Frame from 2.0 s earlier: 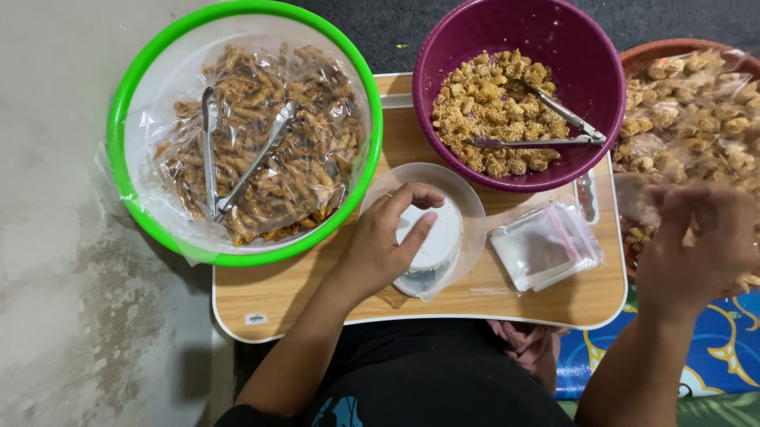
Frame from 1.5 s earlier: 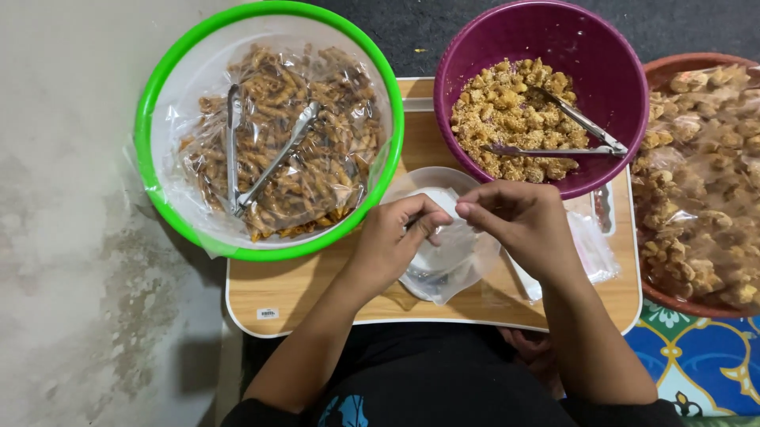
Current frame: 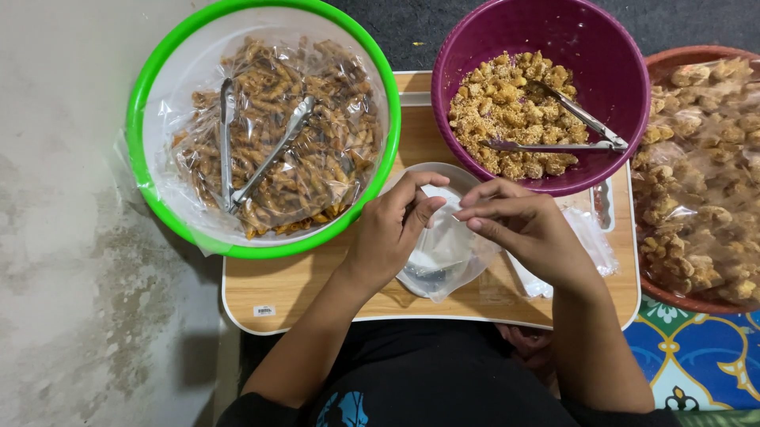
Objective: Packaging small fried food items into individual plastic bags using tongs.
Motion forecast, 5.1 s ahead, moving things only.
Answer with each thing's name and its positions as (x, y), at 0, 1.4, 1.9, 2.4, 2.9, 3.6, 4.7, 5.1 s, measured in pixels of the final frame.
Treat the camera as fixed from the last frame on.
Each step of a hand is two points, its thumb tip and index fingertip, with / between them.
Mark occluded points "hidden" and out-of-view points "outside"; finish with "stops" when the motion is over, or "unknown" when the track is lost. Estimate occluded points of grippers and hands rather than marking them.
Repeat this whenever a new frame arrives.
small clear plastic bag: (446, 235) (453, 212) (461, 209) (463, 218) (458, 219) stops
metal tongs: (572, 130) (572, 130) (572, 130) (572, 130) (557, 124) (652, 85) (603, 99) (604, 90)
left hand: (439, 196)/(445, 183) (443, 213)/(454, 185) (465, 218)/(468, 191) (453, 211)/(451, 200) (451, 217)/(451, 208) stops
right hand: (466, 222)/(455, 211) (487, 203)/(471, 203) (477, 219)/(453, 203) (543, 166)/(536, 169) (589, 117)/(575, 103) (690, 36)/(614, 91) (626, 99)/(579, 118) (605, 111)/(586, 101)

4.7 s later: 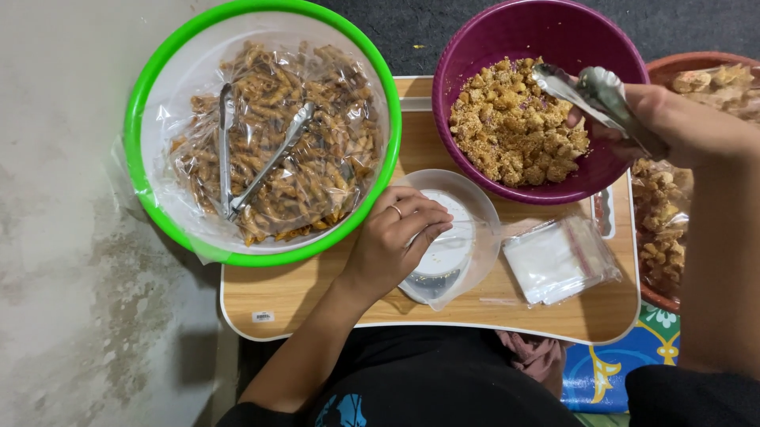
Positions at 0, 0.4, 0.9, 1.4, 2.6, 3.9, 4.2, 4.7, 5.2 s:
metal tongs: (603, 109) (604, 101) (612, 165) (600, 162) (552, 225) (540, 229) (519, 232) (513, 230) (494, 235)
sesame-coated fried piece: hidden hidden hidden hidden (487, 221) (485, 224) (474, 228) (447, 224) (444, 224)
left hand: (449, 226)/(449, 216) (449, 227)/(448, 218) (448, 229)/(447, 219) (446, 228)/(446, 220) (429, 228)/(437, 218) (415, 231)/(438, 221) (419, 233)/(441, 223) (416, 230)/(439, 219) (427, 250)/(434, 230)
right hand: (626, 109)/(580, 127) (605, 122)/(586, 111) (597, 186)/(609, 158) (594, 174)/(601, 166) (544, 250)/(532, 200) (548, 248)/(531, 204) (524, 246)/(510, 210) (521, 243)/(506, 207) (510, 244)/(495, 218)

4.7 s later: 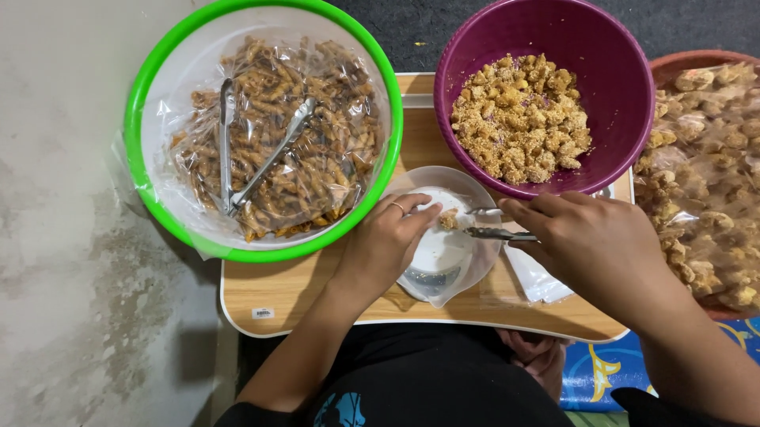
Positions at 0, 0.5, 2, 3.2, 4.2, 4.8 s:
metal tongs: (514, 224) (494, 230) (475, 216) (509, 124) (540, 109) (538, 117)
left hand: (417, 225)/(439, 214) (427, 245)/(434, 225) (427, 238)/(433, 240) (394, 233)/(434, 228) (381, 239)/(431, 206) (380, 240)/(430, 205)
right hand: (521, 239)/(507, 202) (511, 239)/(495, 213) (491, 219)/(485, 203) (501, 144)/(501, 109) (525, 123)/(535, 98) (558, 123)/(546, 106)

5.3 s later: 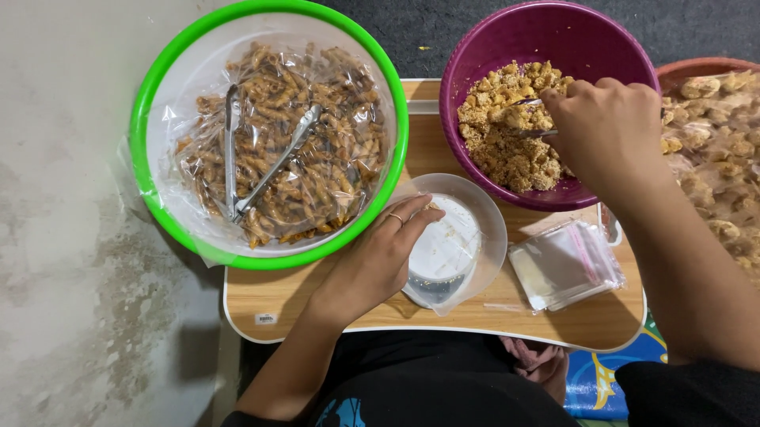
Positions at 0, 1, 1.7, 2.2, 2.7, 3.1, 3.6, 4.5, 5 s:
metal tongs: (546, 120) (579, 130) (505, 238) (515, 239) (503, 239) (500, 236) (499, 233) (484, 232) (485, 241)
sesame-coated fried piece: (518, 117) (513, 133) (462, 244) (452, 233) (449, 229) (450, 236) (448, 227) (445, 217) (443, 211)
left hand: (388, 248)/(438, 214) (390, 245)/(436, 210) (406, 249)/(440, 216) (412, 246)/(440, 212) (415, 244)/(443, 212) (413, 247)/(444, 214) (417, 243)/(437, 211) (436, 248)/(444, 209) (433, 248)/(443, 203)
right hand: (558, 131)/(565, 115) (571, 148)/(571, 119) (528, 241)/(522, 236) (526, 261)/(515, 211) (502, 266)/(507, 216) (505, 260)/(496, 217) (506, 256)/(497, 208) (495, 238)/(483, 212) (494, 254)/(492, 222)

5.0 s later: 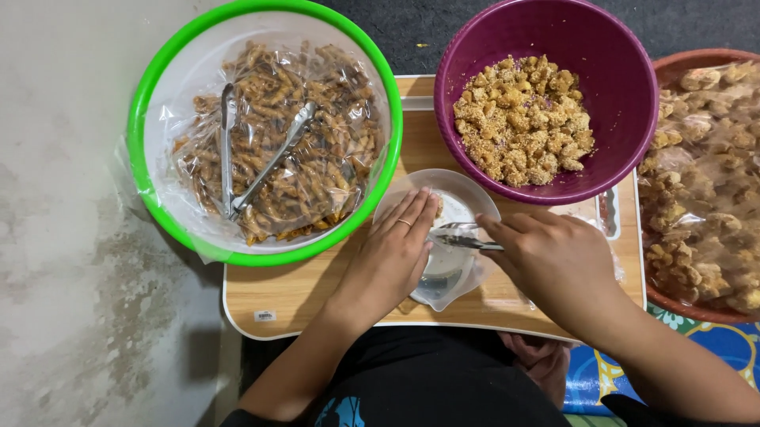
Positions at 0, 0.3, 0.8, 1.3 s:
left hand: (428, 244)/(437, 199) (422, 249)/(444, 205) (418, 254)/(446, 203) (409, 239)/(430, 189)
right hand: (488, 249)/(486, 217) (476, 244)/(474, 210) (490, 233)/(483, 205) (496, 239)/(499, 209)

